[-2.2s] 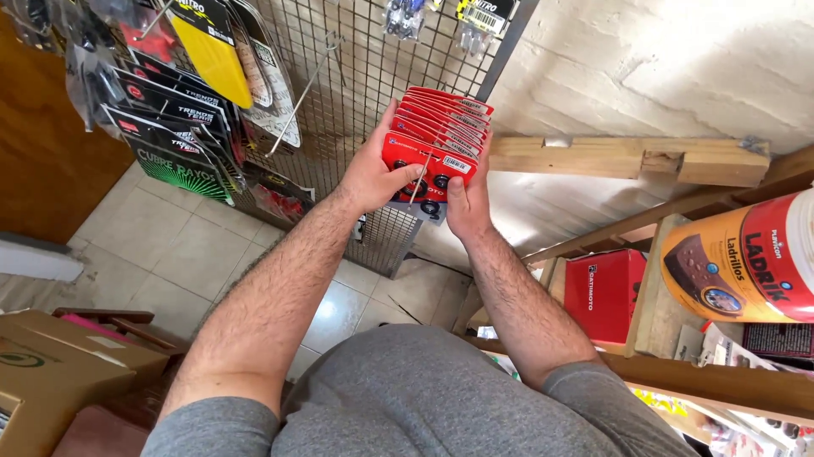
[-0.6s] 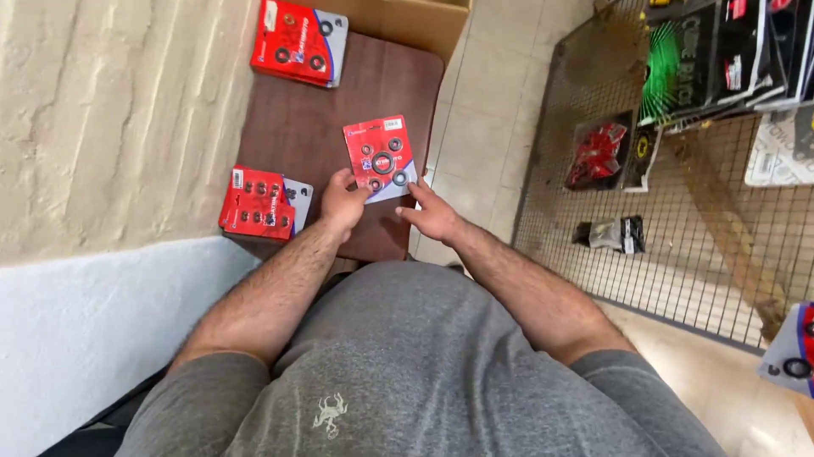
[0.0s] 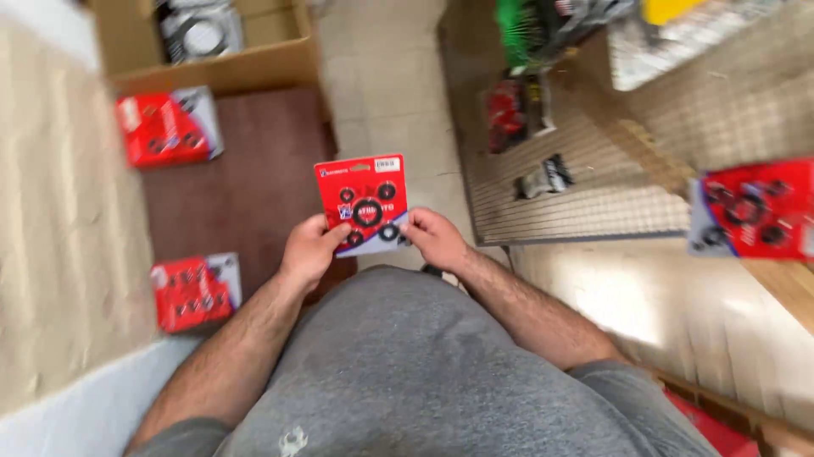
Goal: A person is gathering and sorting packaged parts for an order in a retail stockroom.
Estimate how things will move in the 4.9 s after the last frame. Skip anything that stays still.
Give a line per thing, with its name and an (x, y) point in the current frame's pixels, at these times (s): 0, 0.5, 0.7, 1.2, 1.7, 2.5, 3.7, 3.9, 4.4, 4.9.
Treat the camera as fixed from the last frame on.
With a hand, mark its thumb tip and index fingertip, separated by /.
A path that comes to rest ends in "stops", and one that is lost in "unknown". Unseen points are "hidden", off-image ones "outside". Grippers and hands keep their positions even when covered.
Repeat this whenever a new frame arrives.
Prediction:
red blister card with large and small ring seals: (364, 204) (589, 237) (695, 251) (713, 233) (745, 214) stops
red Catimoto four-seal card: (169, 126) (169, 126) (169, 126) (169, 126) (169, 126) (169, 126) (181, 128) (176, 135) (269, 173) (307, 198)
left hand: (355, 227)/(350, 229) (454, 215)/(458, 218) (451, 211)/(455, 216) (450, 206)/(451, 215) (433, 208)/(434, 217) (303, 210)/(303, 206) (171, 185)/(165, 190) (176, 169)/(167, 177) (270, 195)/(236, 185) (308, 227)/(273, 203)
right hand: (400, 225)/(405, 233) (544, 260)/(539, 280) (637, 275)/(617, 286) (671, 266)/(662, 257) (704, 248)/(686, 256) (517, 269)/(511, 274) (197, 108)/(204, 93) (192, 103)/(207, 94) (294, 170)/(292, 152) (332, 216)/(339, 192)

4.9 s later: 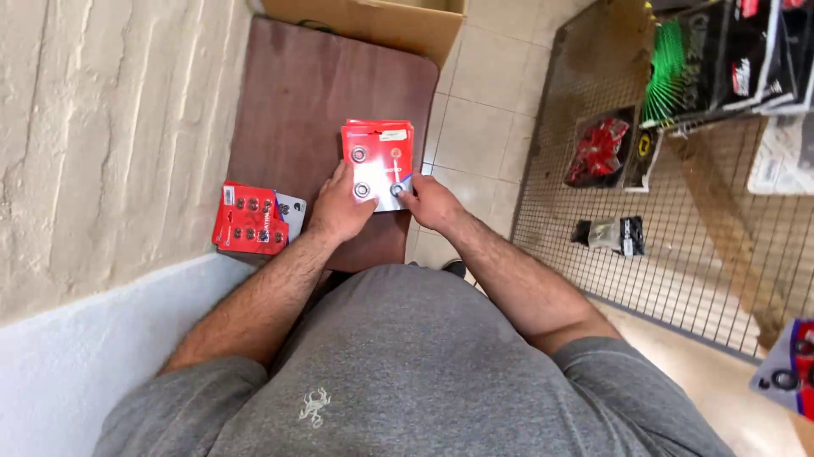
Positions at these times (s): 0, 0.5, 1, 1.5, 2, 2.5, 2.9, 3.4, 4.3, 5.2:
red Catimoto four-seal card: (379, 166) (438, 208) (592, 302) (758, 364) (767, 355) outside stops
red Catimoto four-seal card: hidden (390, 164) (390, 164) (390, 164) (390, 164) (390, 164) (390, 164) (382, 165) (564, 246) (787, 387)
left hand: (378, 203)/(351, 163) (405, 230)/(406, 201) (564, 295)/(575, 286) (730, 342)/(746, 346) (724, 336)/(749, 327) (607, 285)/(610, 271) (405, 216)/(400, 205) (379, 218)/(360, 185) (505, 251)/(513, 242) (739, 345)/(751, 347)
right hand: (398, 195)/(412, 173) (473, 242)/(474, 248) (623, 361)/(614, 367) (769, 440)/(747, 443) (765, 414)/(747, 422) (739, 390)/(729, 389) (532, 277)/(533, 274) (403, 215)/(413, 190) (561, 290)/(561, 293) (730, 414)/(713, 419)

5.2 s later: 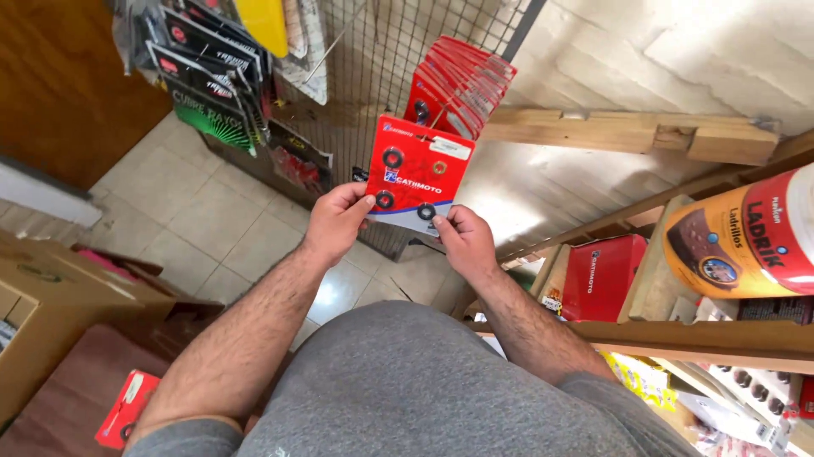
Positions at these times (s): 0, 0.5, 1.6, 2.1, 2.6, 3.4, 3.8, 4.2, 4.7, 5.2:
red Catimoto four-seal card: (417, 175) (437, 132) (443, 124) (443, 124) (443, 124) (443, 124) hidden hidden hidden hidden
red Catimoto four-seal card: (130, 409) (130, 409) (135, 422) (120, 413) (270, 307) (411, 171) (428, 149) (436, 143) (438, 126) (438, 126)
left hand: (371, 200)/(377, 191) (331, 247)/(331, 235) (181, 449)/(156, 454) (147, 453)/(148, 445) (252, 351)/(254, 344) (364, 195)/(368, 187) (386, 168)/(390, 164) (392, 160)/(389, 154) (271, 295)/(269, 290) (174, 439)/(149, 453)
right hand: (437, 218)/(440, 231) (449, 172)/(452, 180) (204, 403)/(194, 379) (190, 382)/(189, 381) (316, 324)/(312, 323) (431, 217)/(436, 227) (447, 192)/(452, 202) (456, 179)/(457, 187) (381, 260)/(384, 261) (228, 370)/(224, 360)

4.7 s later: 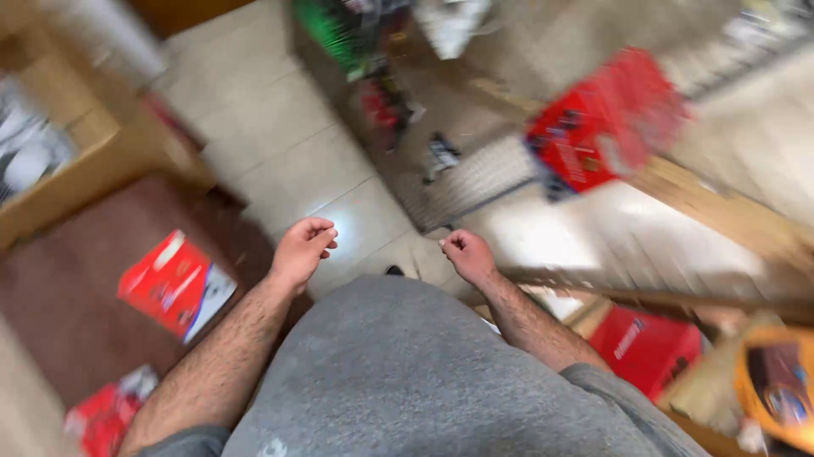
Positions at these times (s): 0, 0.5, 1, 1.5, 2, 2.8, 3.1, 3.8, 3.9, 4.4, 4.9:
red Catimoto four-seal card: (177, 286) (174, 282) (185, 286) (279, 235) (432, 217) (526, 169) (545, 151) (587, 141) stops
red Catimoto four-seal card: hidden hidden (165, 272) (165, 272) (165, 272) (165, 272) (165, 272) (165, 272) (165, 272) (178, 279) (264, 243)
left hand: (333, 232)/(331, 225) (193, 320)/(165, 322) (186, 325)/(171, 319) (243, 287)/(246, 280) (382, 232)/(390, 224) (485, 170)/(493, 169) (513, 146)/(516, 144) (215, 305)/(212, 301) (183, 318)/(173, 314) (188, 313)/(157, 313) (240, 285)/(238, 282)
right hand: (442, 242)/(444, 245) (261, 280)/(260, 269) (224, 295)/(223, 276) (316, 266)/(314, 265) (450, 267)/(449, 269) (537, 222)/(536, 230) (554, 201)/(555, 206) (371, 254)/(371, 250) (321, 263)/(323, 257) (231, 287)/(230, 262) (302, 275)/(306, 276)

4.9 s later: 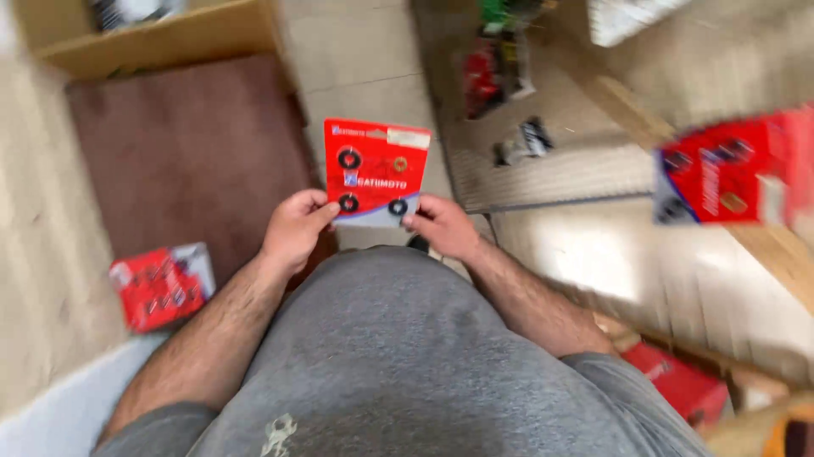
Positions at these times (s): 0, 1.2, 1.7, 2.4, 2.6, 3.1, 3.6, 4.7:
red Catimoto four-seal card: (375, 173) (688, 187) (706, 168) stops
red and grey card with five small parts: (192, 272) (192, 272) (192, 272) (192, 272) (192, 272) (223, 273) (250, 208) (474, 195)
small red parts card with cut-off corner: (155, 289) (155, 289) (155, 289) (155, 289) (152, 292) (178, 264) (228, 168) (228, 168)
left hand: (336, 204)/(335, 201) (640, 168)/(637, 168) (484, 173)/(485, 174) (177, 293)/(171, 302) (165, 314)/(151, 331) (210, 291)/(191, 297) (210, 213)/(203, 216) (445, 198)/(452, 186)
right hand: (403, 217)/(405, 219) (655, 232)/(646, 241) (568, 216)/(559, 222) (266, 241)/(259, 228) (209, 260)/(193, 231) (230, 250)/(226, 247) (274, 196)/(266, 185) (517, 231)/(515, 237)

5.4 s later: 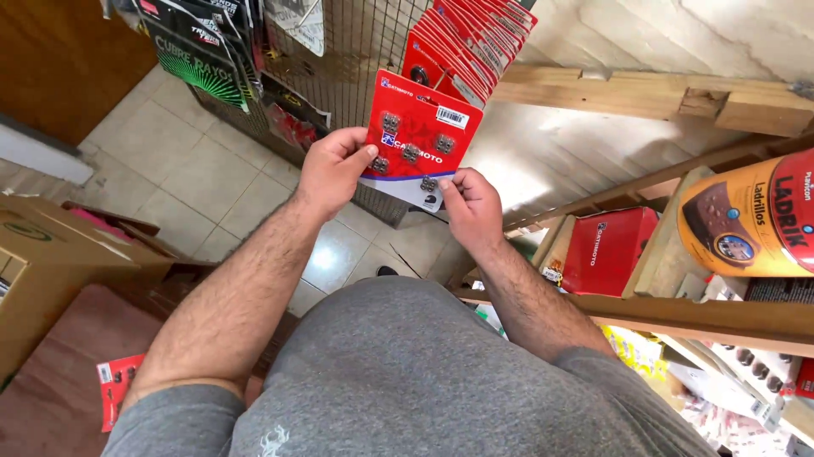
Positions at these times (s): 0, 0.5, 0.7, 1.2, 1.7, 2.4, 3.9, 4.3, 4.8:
red and grey card with five small parts: (418, 141) (427, 126) (436, 111) (442, 97) (442, 97) (442, 97) (442, 97) (442, 97) hidden
small red parts card with cut-off corner: (118, 387) (118, 387) (118, 387) (118, 387) (118, 387) (149, 383) (429, 109) (431, 100) (437, 96)
left hand: (378, 149)/(383, 141) (390, 129)/(395, 123) (401, 109)/(403, 102) (298, 238)/(299, 234) (166, 427)/(154, 432) (147, 407)/(144, 401) (389, 113)/(390, 111) (395, 94)/(396, 94) (385, 91)/(378, 80)
right hand: (445, 181)/(444, 191) (453, 163)/(453, 174) (458, 148)/(459, 160) (410, 201)/(412, 200) (234, 321)/(229, 315) (166, 348)/(165, 341) (459, 144)/(460, 158) (455, 130)/(462, 146) (458, 139)/(465, 151)

